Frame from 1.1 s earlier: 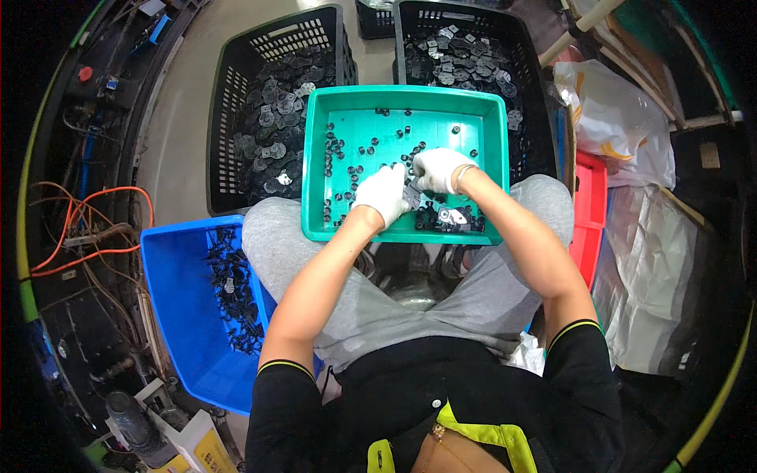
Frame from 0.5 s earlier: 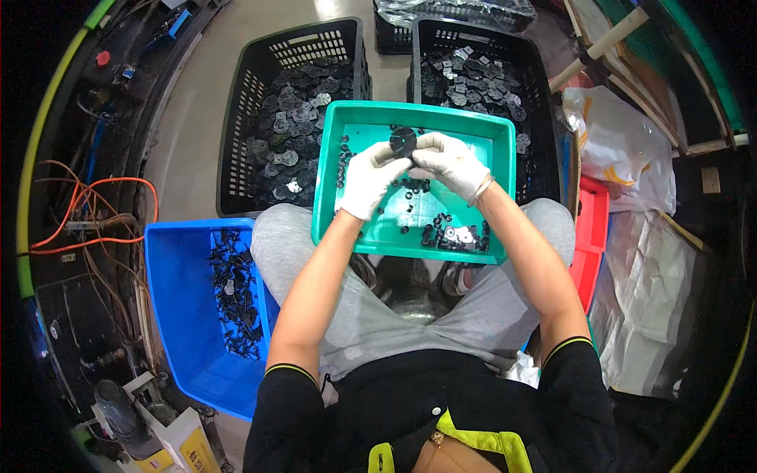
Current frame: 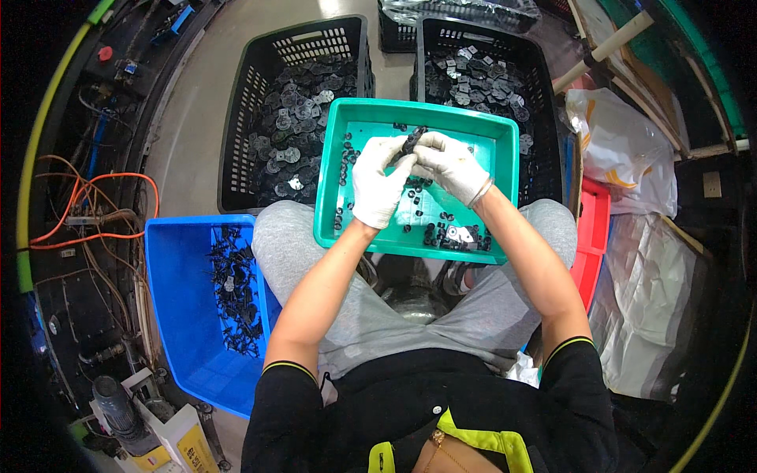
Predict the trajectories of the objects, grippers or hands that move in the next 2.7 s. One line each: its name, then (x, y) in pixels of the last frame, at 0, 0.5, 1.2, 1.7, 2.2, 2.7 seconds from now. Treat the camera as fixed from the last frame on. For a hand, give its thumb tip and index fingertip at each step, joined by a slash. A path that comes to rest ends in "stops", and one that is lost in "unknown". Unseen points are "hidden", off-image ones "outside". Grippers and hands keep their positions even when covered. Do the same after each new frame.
black round plastic disc: (412, 141) (309, 117) hidden hidden hidden hidden
black round plastic disc: hidden hidden (423, 223) (407, 148) (404, 146) (400, 139)
shiny black round plastic disc: (459, 236) (459, 236) (443, 235) (409, 211) stops
left hand: (412, 160)/(409, 142) (321, 124)/(309, 121) (420, 241)/(423, 213) (400, 158)/(406, 153) (400, 157)/(407, 154) (402, 153)/(406, 144)
right hand: (419, 149)/(411, 144) (441, 196)/(441, 182) (436, 226)/(434, 216) (415, 171)/(405, 154) (408, 159)/(413, 154) (412, 159)/(412, 147)

